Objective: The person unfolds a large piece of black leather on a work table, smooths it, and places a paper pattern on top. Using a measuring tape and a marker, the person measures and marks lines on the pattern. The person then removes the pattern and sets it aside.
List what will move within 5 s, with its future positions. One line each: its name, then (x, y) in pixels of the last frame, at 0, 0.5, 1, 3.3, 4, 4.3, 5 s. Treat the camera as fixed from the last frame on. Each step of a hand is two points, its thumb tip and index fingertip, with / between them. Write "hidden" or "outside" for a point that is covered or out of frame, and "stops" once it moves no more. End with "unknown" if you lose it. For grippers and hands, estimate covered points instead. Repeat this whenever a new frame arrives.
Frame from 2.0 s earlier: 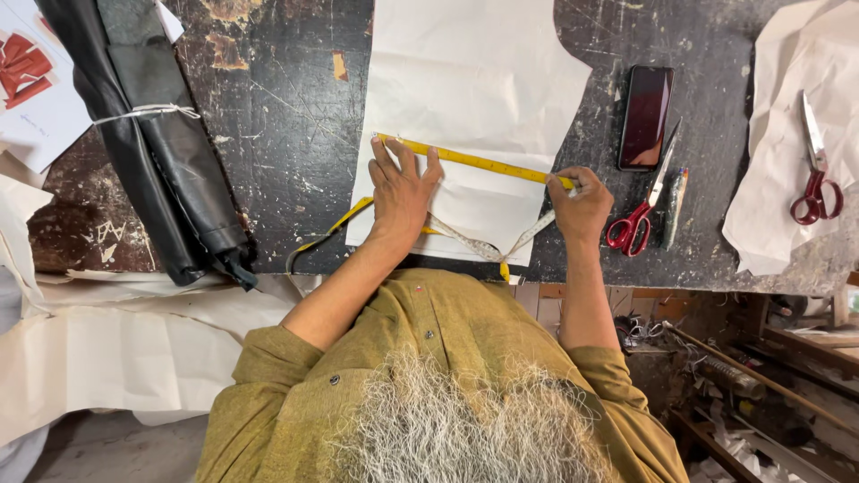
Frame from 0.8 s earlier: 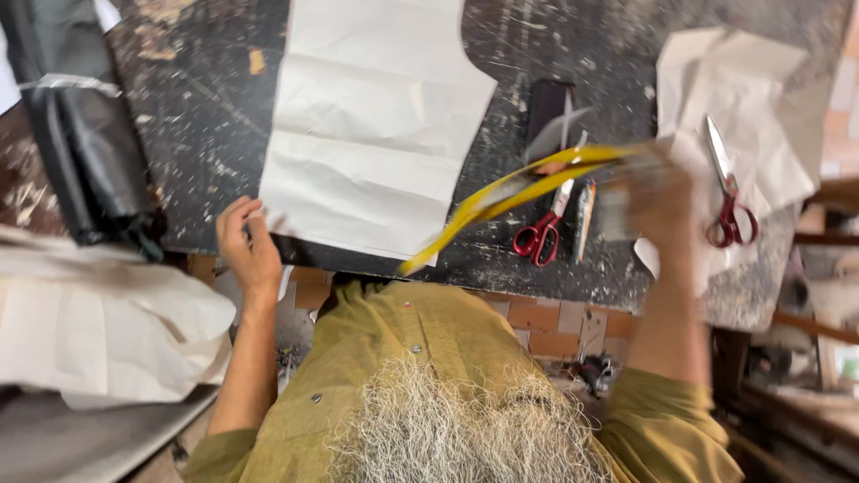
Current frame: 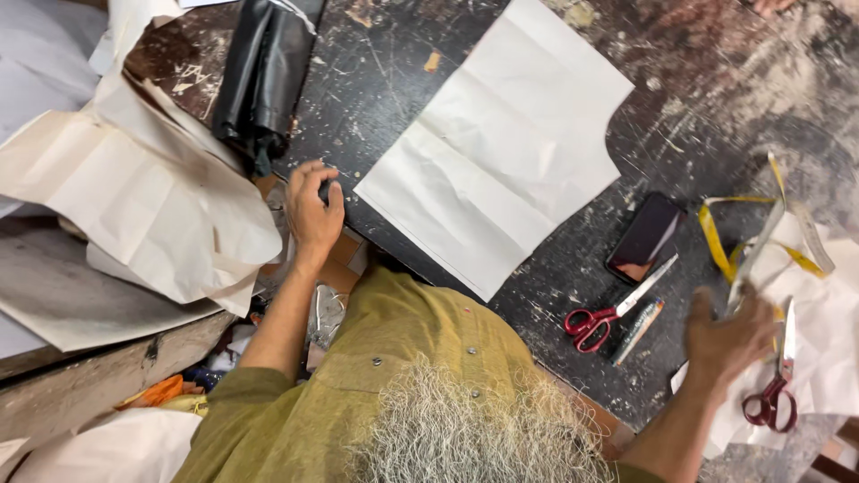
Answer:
white paper pattern: (497, 148) (497, 148) (497, 148) (497, 148) (497, 148) (497, 148) (518, 168)
large black leather hide: (266, 67) (286, 74) (299, 78) (312, 110) (344, 1) (344, 16) (387, 29)
black smartphone: (646, 237) (646, 237) (646, 237) (681, 221) (761, 356) (761, 370) (761, 370)
white tie string: (295, 13) (294, 17) (315, 39) hidden hidden hidden hidden
left hand: (336, 186)/(333, 175) (295, 17)/outside (329, 15)/(308, 15) (332, 121)/(284, 79) (333, 93)/(283, 41) (326, 55)/(320, 59) (329, 104)/(288, 35)
right hand: (699, 297)/(741, 288) (611, 339)/(627, 337) (589, 350)/(603, 350) (628, 238)/(706, 224) (695, 336)/(768, 355) (526, 272)/(562, 241) (562, 240)/(574, 253)

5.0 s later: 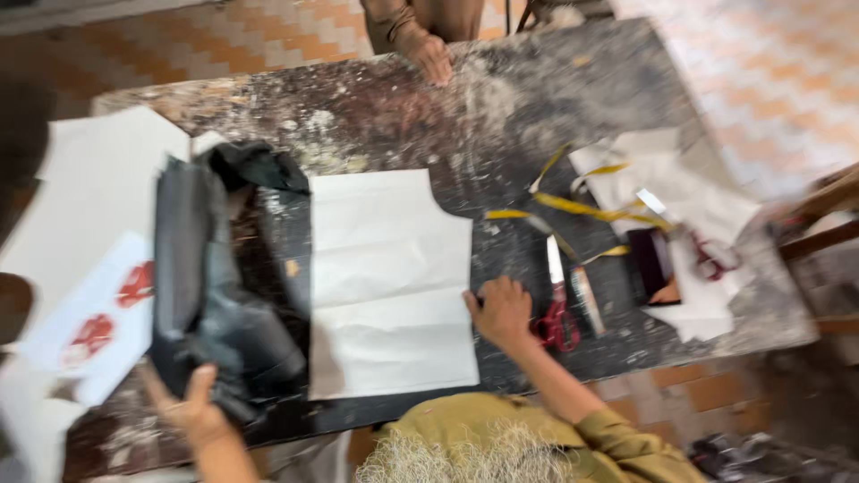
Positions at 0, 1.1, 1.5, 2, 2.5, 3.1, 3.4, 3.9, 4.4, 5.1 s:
white paper pattern: (389, 284) (457, 243) (476, 245) (467, 231) (481, 228) stops
large black leather hide: (221, 282) (251, 295) (294, 271) (298, 276) (300, 283) (278, 285) (282, 276) (310, 284) (321, 291) (317, 277)
left hand: (212, 368)/(144, 350) (251, 327)/(205, 308) (266, 281)/(245, 255) (357, 345)/(330, 328) (345, 349)/(325, 318) (280, 374)/(253, 343) (307, 388)/(269, 358) (302, 381)/(270, 357) (346, 381)/(315, 344) (336, 366)/(330, 341)
right hand: (468, 299)/(486, 300) (523, 265)/(542, 250) (547, 257)/(566, 238) (470, 288)/(472, 266) (388, 359)/(382, 344) (323, 392)/(304, 351) (301, 424)/(265, 374) (449, 331)/(430, 309) (394, 337)/(389, 304) (420, 319)/(430, 291)

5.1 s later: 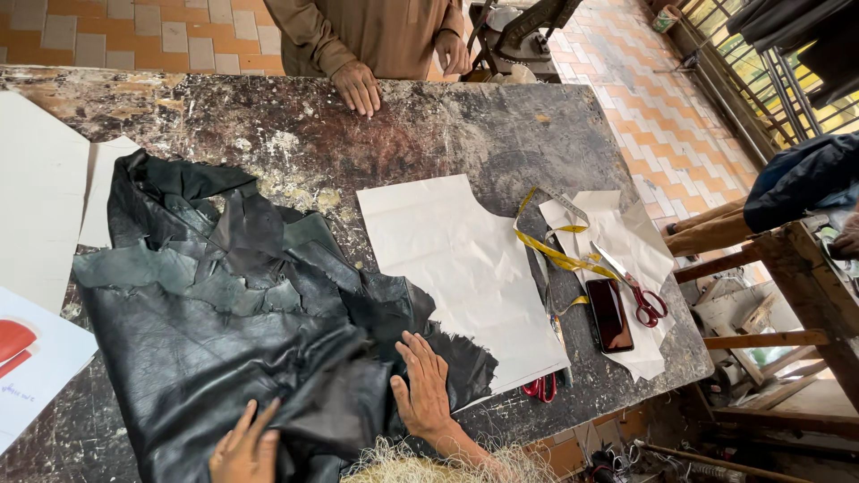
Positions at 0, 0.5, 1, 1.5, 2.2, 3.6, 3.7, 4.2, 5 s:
large black leather hide: (262, 329) (238, 330) (232, 335) (226, 337) (155, 413) (144, 460) (136, 461) outside outside
right hand: (394, 377)/(401, 343) (387, 378)/(395, 347) (375, 385)/(386, 348) (317, 434)/(302, 391) (315, 430)/(316, 369) (329, 416)/(309, 402) (333, 407)/(311, 399) outside/(255, 458) (251, 392)/(269, 384)

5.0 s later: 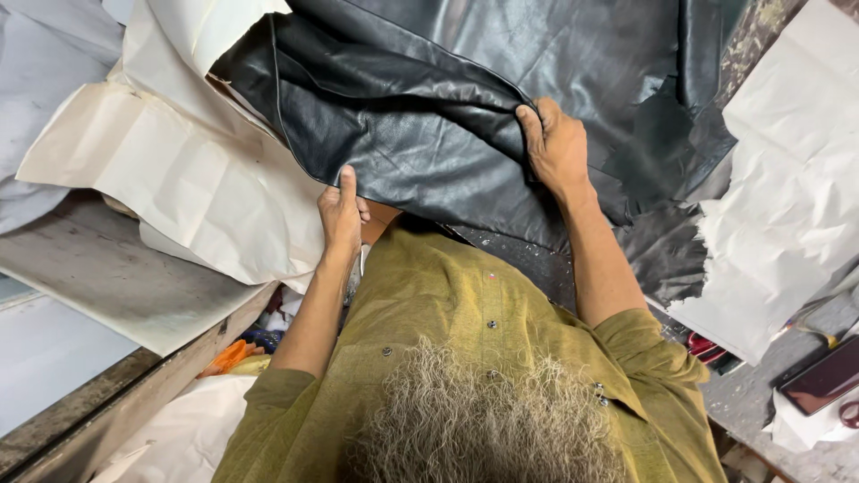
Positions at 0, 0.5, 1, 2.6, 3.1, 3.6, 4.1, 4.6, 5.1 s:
white paper pattern: (789, 188) (789, 188) (789, 188) (789, 188) (789, 188) (789, 188) (789, 188) (828, 186) (749, 169)
large black leather hide: (470, 114) (481, 107) (480, 109) (489, 93) stops
red-handled scissors: (703, 349) (703, 349) (703, 349) (703, 349) (703, 349) (703, 349) (703, 349) (723, 338) (738, 368)
left hand: (347, 164)/(364, 181) (370, 173)/(369, 172) (380, 178)/(385, 199) unknown
right hand: (522, 110)/(532, 118) (491, 162)/(515, 131) (476, 210)/(476, 167) outside unknown

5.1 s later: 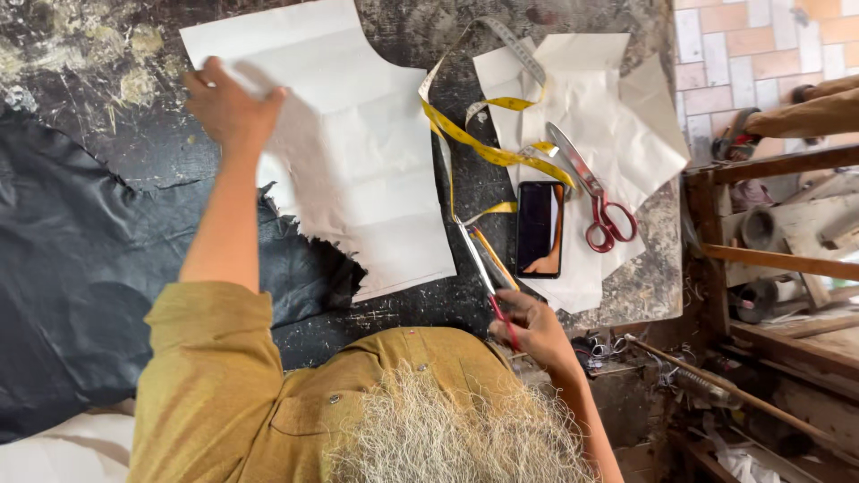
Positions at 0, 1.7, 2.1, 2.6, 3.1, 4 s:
white paper pattern: (342, 148) (658, 57) (613, 61) stops
large black leather hide: (107, 268) (107, 268) (104, 312) (89, 300) (40, 319) (184, 335)
red-handled scissors: (491, 293) (598, 57) (549, 89) (504, 106) stops
left hand: (284, 86)/(212, 53) (380, 25)/outside (126, 302)/(66, 308) (201, 284)/(200, 270) outside (9, 352)/outside
right hand: (491, 326)/(500, 293) (566, 84)/(601, 58) (486, 91)/(491, 72) (281, 194)/(283, 163) (226, 354)/(214, 354) (471, 420)/(486, 393)

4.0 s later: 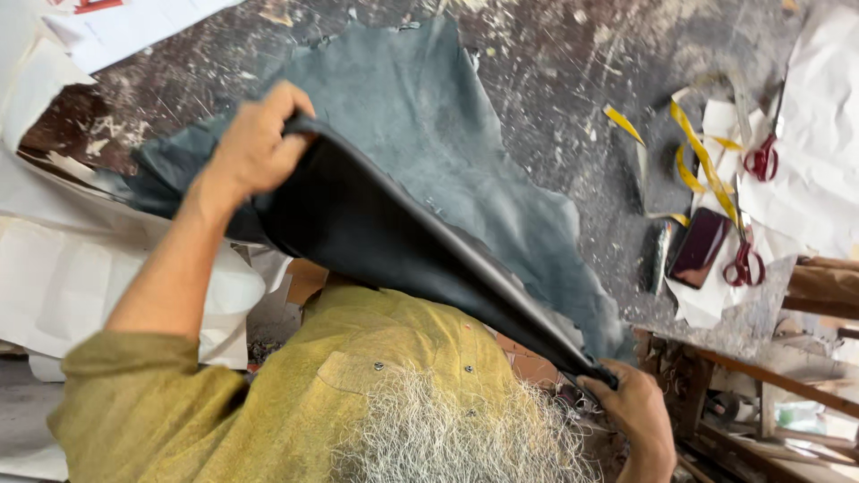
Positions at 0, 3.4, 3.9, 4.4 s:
large black leather hide: (389, 201) (425, 160) (412, 153) (419, 140)
right hand: (583, 380)/(596, 365) (512, 129)/(534, 130) (571, 90)/(572, 79) (521, 120)/(543, 93)

